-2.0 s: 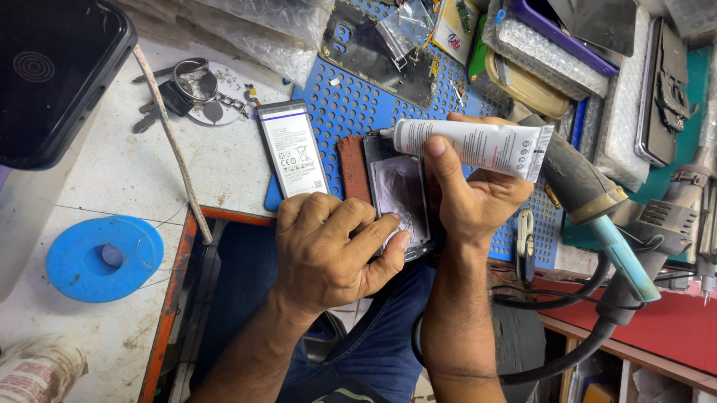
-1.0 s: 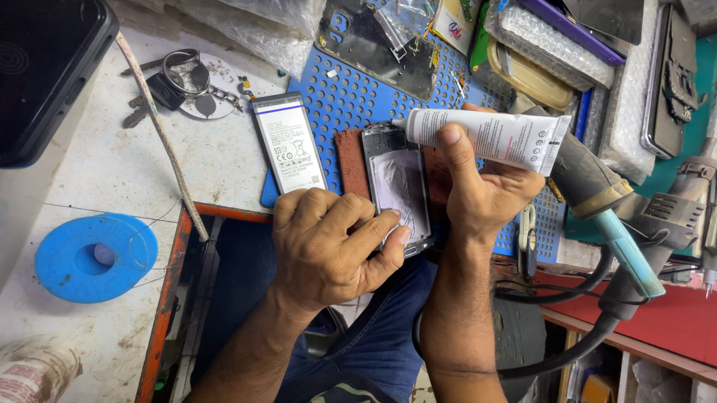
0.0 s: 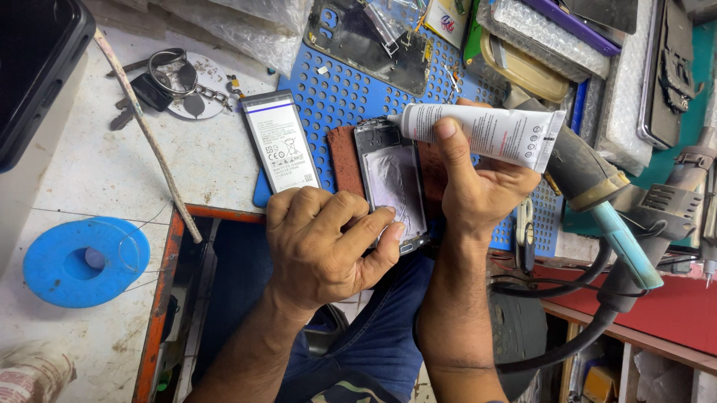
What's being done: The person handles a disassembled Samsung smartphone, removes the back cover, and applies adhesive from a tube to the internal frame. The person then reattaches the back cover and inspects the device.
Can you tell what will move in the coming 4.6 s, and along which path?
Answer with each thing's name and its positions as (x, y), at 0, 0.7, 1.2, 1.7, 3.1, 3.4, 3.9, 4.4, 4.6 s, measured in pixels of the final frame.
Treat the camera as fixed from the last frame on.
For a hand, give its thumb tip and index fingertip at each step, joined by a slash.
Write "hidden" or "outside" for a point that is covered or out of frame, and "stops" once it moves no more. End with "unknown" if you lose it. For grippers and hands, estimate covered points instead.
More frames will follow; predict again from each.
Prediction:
white adhesive tube: (482, 131) (491, 133) (493, 134) (493, 136) (499, 139) (499, 139) (501, 145) stops
right hand: (447, 125)/(471, 109) (458, 123)/(482, 110) (461, 123)/(486, 112) (461, 126)/(482, 114) (469, 125)/(489, 115) (469, 126)/(488, 116) (472, 131)/(490, 121) stops

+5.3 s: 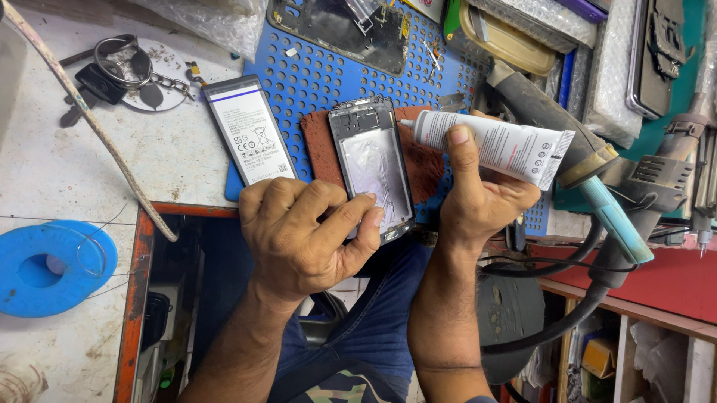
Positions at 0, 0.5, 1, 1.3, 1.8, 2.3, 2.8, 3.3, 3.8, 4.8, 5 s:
white adhesive tube: (491, 143) (491, 155) (493, 166) (493, 170) (492, 181) (494, 190) (497, 196) (498, 199) (500, 205) (503, 218) (502, 220)
left hand: (380, 203)/(370, 200) (382, 204)/(371, 198) (381, 205)/(369, 197) (380, 204)/(368, 197) (378, 204)/(367, 197) (380, 204)/(368, 197) (378, 206)/(368, 199) (372, 210)/(366, 199) (368, 208)/(362, 198) stops
right hand: (461, 129)/(478, 120) (462, 142)/(479, 132) (465, 154)/(483, 143) (465, 160)/(482, 149) (465, 169)/(484, 159) (468, 179)/(488, 169) (469, 187)/(487, 176) (470, 194)/(488, 181) (471, 202)/(485, 186) (478, 218)/(488, 203) (478, 221)/(489, 206)

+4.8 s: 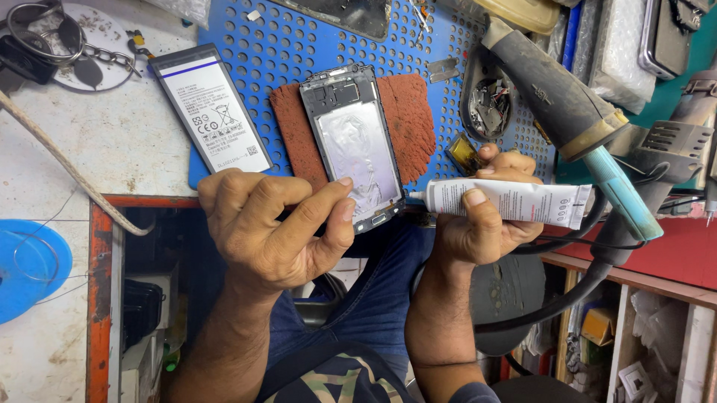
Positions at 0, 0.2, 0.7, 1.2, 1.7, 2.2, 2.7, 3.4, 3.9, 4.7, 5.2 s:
white adhesive tube: (505, 200) (505, 203) (502, 211) (500, 211) (498, 214) (500, 214) (489, 247) (481, 226) (480, 225) (476, 246) (460, 238)
right hand: (477, 200)/(489, 184) (477, 203)/(491, 186) (474, 213)/(486, 196) (473, 211)/(483, 195) (469, 217)/(479, 197) (472, 216)/(488, 196) (461, 246)/(478, 222) (449, 225)/(466, 202) (450, 225)/(467, 205) (450, 248)/(462, 225) (427, 238)/(445, 215)

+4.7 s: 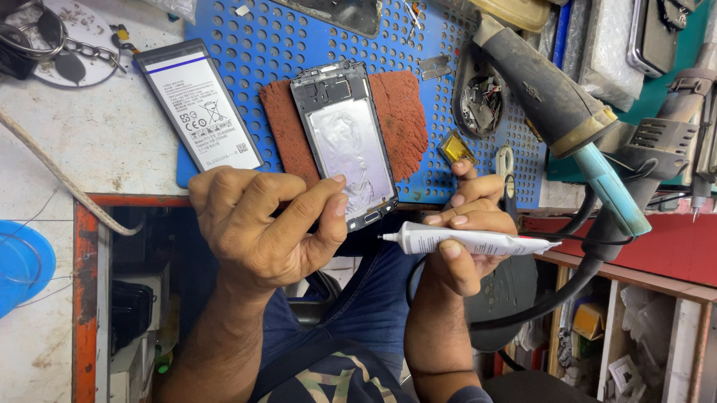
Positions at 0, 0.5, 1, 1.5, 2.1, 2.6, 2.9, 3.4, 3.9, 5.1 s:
white adhesive tube: (474, 242) (458, 234) (459, 237) (459, 237) (443, 230) (443, 225) (440, 226) (449, 226) (442, 206) (431, 193)
left hand: (346, 190)/(338, 180) (348, 192)/(339, 183) (348, 191)/(338, 182) (345, 191)/(337, 181) (276, 216)/(258, 180) (277, 214)/(263, 179) (276, 213)/(264, 181) (280, 215)/(267, 183) (276, 218)/(265, 188) (279, 217)/(273, 188)
right hand: (448, 244)/(460, 220) (425, 234)/(443, 210) (427, 238)/(445, 214) (430, 236)/(447, 213) (406, 234)/(417, 204) (408, 228)/(420, 199) (405, 230)/(417, 199) (417, 229)/(430, 201) (404, 218)/(407, 185) (395, 200)/(401, 173)

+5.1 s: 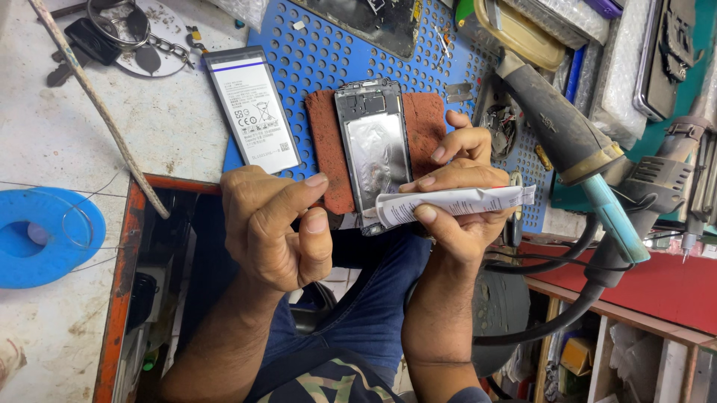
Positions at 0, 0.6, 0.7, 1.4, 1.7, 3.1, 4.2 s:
white adhesive tube: (454, 203) (452, 187) (451, 186) (453, 175) (460, 131) (450, 118) (451, 97)
right hand: (420, 207)/(427, 182) (417, 190)/(428, 163) (417, 189)/(428, 161) (416, 175)/(431, 150) (423, 138)/(440, 108) (410, 132)/(421, 99) (415, 112)/(429, 85)

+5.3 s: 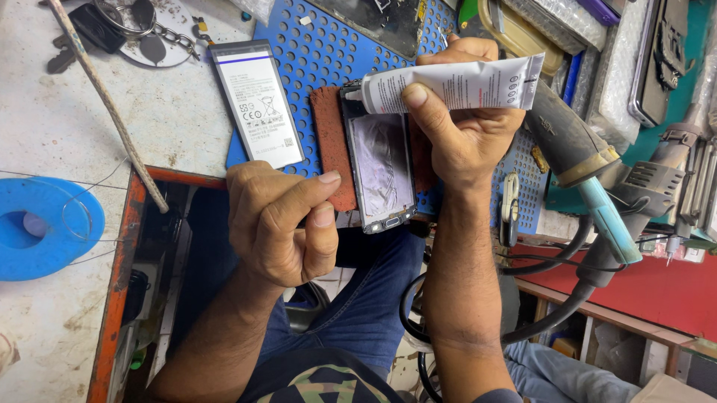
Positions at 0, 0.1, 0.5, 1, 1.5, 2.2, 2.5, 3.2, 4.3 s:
white adhesive tube: (450, 86) (451, 86) (451, 83) (453, 82) (486, 122) (459, 121) (456, 126) (456, 143) (456, 176)
right hand: (410, 94)/(427, 72) (409, 92)/(427, 68) (409, 88)/(427, 65) (414, 87)/(430, 65) (445, 128)/(459, 99) (417, 124)/(432, 98) (415, 131)/(430, 105) (420, 152)/(430, 123) (419, 193)/(418, 159)

